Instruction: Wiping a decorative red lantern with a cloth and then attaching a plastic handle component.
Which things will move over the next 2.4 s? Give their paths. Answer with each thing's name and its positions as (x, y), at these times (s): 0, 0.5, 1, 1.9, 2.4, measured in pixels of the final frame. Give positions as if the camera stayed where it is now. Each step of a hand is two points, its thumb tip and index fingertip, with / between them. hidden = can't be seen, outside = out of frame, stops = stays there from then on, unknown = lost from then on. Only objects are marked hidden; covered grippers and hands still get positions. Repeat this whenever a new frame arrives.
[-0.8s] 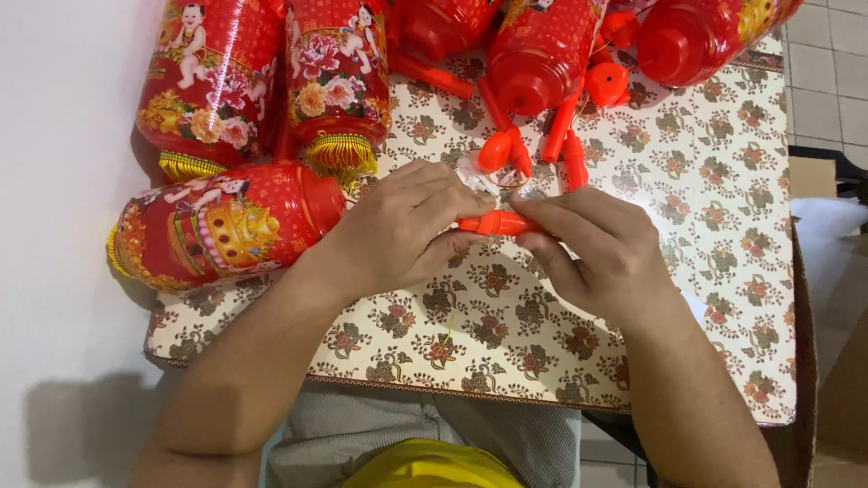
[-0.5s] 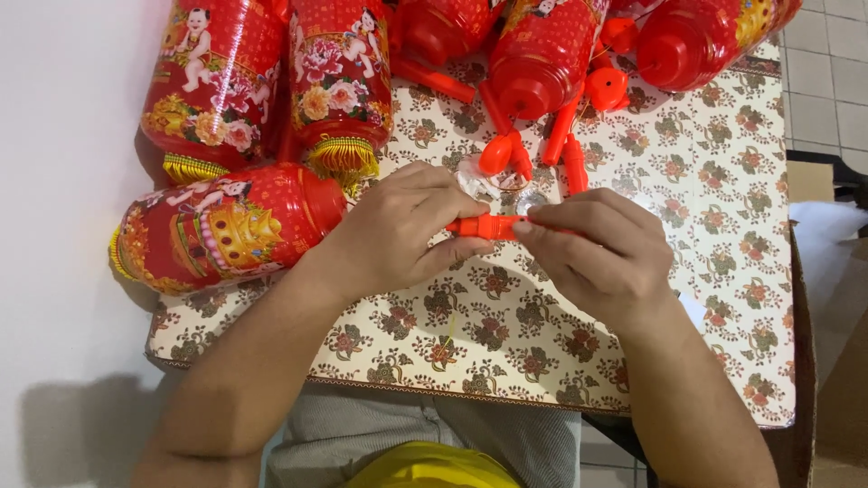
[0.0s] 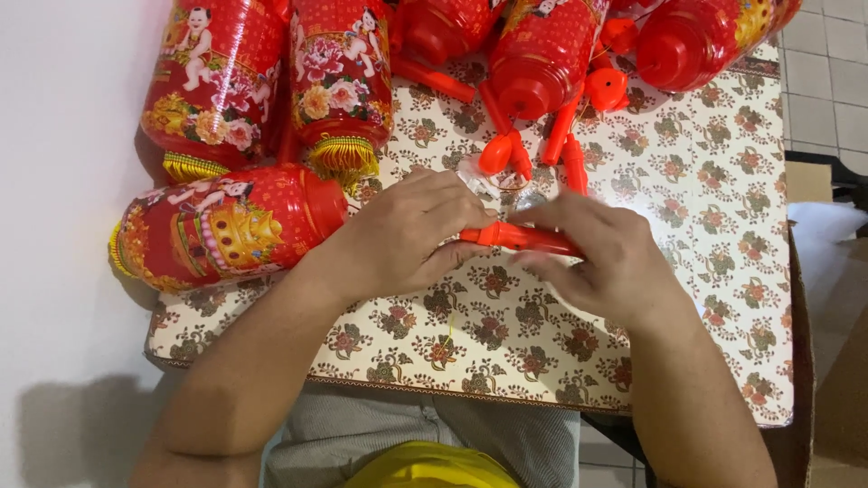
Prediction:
right hand: (523, 239)/(519, 224) (516, 245)/(516, 229) (507, 242)/(499, 229) stops

